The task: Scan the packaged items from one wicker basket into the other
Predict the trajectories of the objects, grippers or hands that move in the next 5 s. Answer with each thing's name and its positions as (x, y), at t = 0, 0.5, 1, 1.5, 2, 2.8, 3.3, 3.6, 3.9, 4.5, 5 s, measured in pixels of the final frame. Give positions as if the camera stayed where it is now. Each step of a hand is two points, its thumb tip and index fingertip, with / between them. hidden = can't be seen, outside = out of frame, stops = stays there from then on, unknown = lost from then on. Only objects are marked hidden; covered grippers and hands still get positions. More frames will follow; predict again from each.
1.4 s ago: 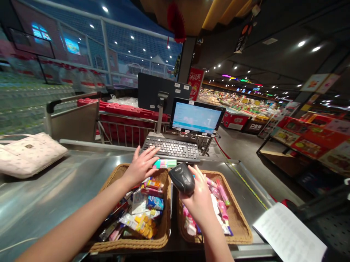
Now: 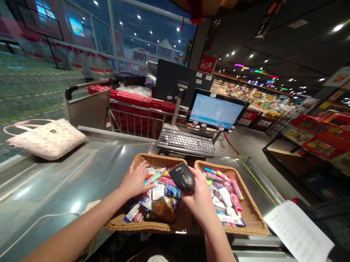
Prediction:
black barcode scanner: (183, 178) (217, 183) (270, 187) (280, 188) (281, 188) (277, 186) (276, 185) (275, 182) (265, 175) (237, 173) (228, 173)
pink bottle-shaped candy pack: hidden hidden hidden hidden hidden (233, 185) (230, 174) (234, 166) (229, 163) (211, 144) (207, 142)
left hand: (155, 186)/(148, 178) (184, 177)/(181, 172) (238, 196)/(234, 181) unknown
right hand: (185, 190)/(182, 172) (217, 194)/(217, 175) (267, 196)/(272, 180) (279, 197)/(283, 182) (278, 197)/(281, 182) (277, 198)/(280, 182) (276, 196)/(278, 180) (272, 190)/(278, 174) (261, 183)/(266, 167) (238, 185)/(240, 164) (230, 185)/(228, 167)

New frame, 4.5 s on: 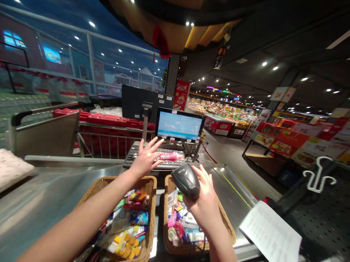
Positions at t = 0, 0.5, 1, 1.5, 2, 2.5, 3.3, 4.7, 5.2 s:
black barcode scanner: (186, 180) (178, 183) (172, 184) (163, 190) (150, 201) (150, 208) (207, 199) (226, 195) (225, 194)
pink bottle-shaped candy pack: (170, 156) (166, 155) (161, 159) (149, 176) (136, 207) (142, 220) stops
left hand: (162, 159)/(163, 156) (156, 157)/(158, 155) (151, 161)/(152, 158) (139, 179)/(139, 176) (127, 209)/(133, 201) (123, 230)/(126, 224) (183, 203)/(188, 189) (203, 224)/(204, 202) (202, 225)/(208, 201)
right hand: (188, 193)/(187, 172) (180, 195)/(177, 176) (175, 197)/(172, 179) (165, 203)/(162, 186) (152, 216)/(149, 197) (151, 223)/(148, 205) (207, 211)/(207, 192) (228, 206)/(226, 188) (227, 206)/(225, 188)

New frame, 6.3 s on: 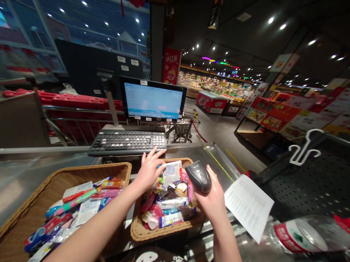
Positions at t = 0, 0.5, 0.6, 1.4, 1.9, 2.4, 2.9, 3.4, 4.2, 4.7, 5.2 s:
black barcode scanner: (199, 177) (175, 174) (169, 174) (139, 184) (125, 189) (104, 196) (87, 207) (72, 224) (159, 188) (184, 179) (191, 178)
flat white packet with red edge: (172, 172) (151, 162) (145, 161) (113, 162) (89, 170) (56, 203) (41, 244) (38, 258) stops
left hand: (166, 165)/(165, 169) (140, 156)/(142, 161) (133, 156)/(136, 160) (97, 157)/(104, 161) (71, 166)/(81, 169) (45, 193)/(49, 201) (42, 226)/(45, 230) (38, 242)/(40, 246) (144, 190)/(141, 182) (170, 188)/(176, 184) (171, 186)/(174, 188)
right hand: (195, 186)/(200, 169) (175, 184)/(176, 163) (168, 186)/(168, 164) (143, 197)/(137, 176) (130, 203)/(123, 179) (107, 210)/(101, 188) (89, 222)/(84, 202) (78, 240)/(67, 219) (159, 199)/(159, 177) (183, 188)/(185, 171) (190, 188)/(191, 171)

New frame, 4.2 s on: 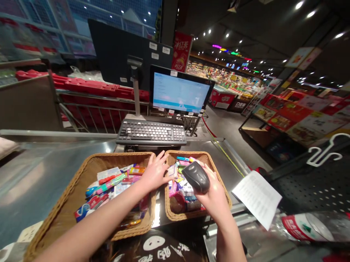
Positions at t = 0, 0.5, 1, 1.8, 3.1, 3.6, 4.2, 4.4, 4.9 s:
black barcode scanner: (196, 178) (213, 171) (219, 170) (219, 170) (207, 164) (176, 170) (155, 178) (150, 181) (143, 183)
slim brown and tan snack stick: hidden hidden hidden hidden (185, 158) (162, 147) (139, 150) (134, 150) (128, 155)
left hand: (173, 178)/(169, 171) (192, 177)/(197, 174) (191, 176)/(193, 177) (191, 183)/(195, 180) (179, 158)/(180, 158) (151, 150)/(153, 149) (126, 152)/(130, 150) (121, 153)/(125, 152) (114, 159)/(116, 157)
right hand: (197, 187)/(195, 168) (213, 179)/(213, 164) (219, 179)/(218, 164) (219, 179)/(219, 163) (208, 174)/(206, 157) (181, 181)/(175, 163) (160, 192)/(153, 170) (158, 195)/(147, 174) (150, 197)/(142, 176)

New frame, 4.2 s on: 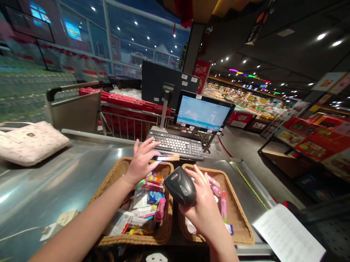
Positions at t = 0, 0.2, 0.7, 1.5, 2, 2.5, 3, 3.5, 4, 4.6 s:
black barcode scanner: (180, 186) (177, 188) (171, 189) (165, 196) (163, 201) (175, 200) (223, 192) (235, 187) (235, 183) (238, 184)
slim brown and tan snack stick: (167, 158) (164, 157) (158, 161) (148, 187) (146, 214) hidden hidden hidden hidden hidden
left hand: (158, 158)/(160, 158) (154, 159)/(156, 158) (147, 163)/(148, 162) (139, 188)/(142, 186) (138, 210)/(142, 209) (148, 200)/(151, 193) (187, 178)/(188, 174) (198, 174)/(196, 174) (200, 176)/(198, 178) (199, 181)/(199, 181)
right hand: (185, 200)/(179, 178) (183, 203)/(175, 181) (175, 203)/(170, 182) (171, 210)/(163, 192) (168, 216)/(161, 194) (179, 215)/(173, 196) (225, 204)/(223, 184) (235, 196)/(234, 181) (234, 191)/(234, 177) (236, 190)/(238, 178)

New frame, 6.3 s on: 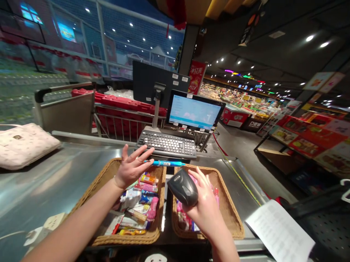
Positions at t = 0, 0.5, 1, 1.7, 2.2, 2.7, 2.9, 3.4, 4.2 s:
black barcode scanner: (183, 188) (170, 193) (161, 195) (149, 198) (143, 199) (140, 194) (139, 192) (137, 191) (205, 189)
blue candy pen: (167, 164) (155, 165) (147, 169) (136, 173) (120, 180) (129, 174) stops
left hand: (149, 164)/(154, 163) (135, 167)/(139, 166) (125, 170)/(129, 169) (112, 176)/(117, 175) (111, 176)/(112, 178) (116, 172)/(116, 175) (116, 172)/(117, 176) (121, 177)/(120, 176) (179, 185)/(177, 177)
right hand: (188, 200)/(182, 179) (175, 208)/(168, 184) (164, 209)/(160, 190) (151, 213)/(148, 192) (143, 214)/(141, 193) (141, 208)/(139, 190) (140, 206)/(137, 188) (139, 204)/(137, 184) (205, 200)/(207, 179)

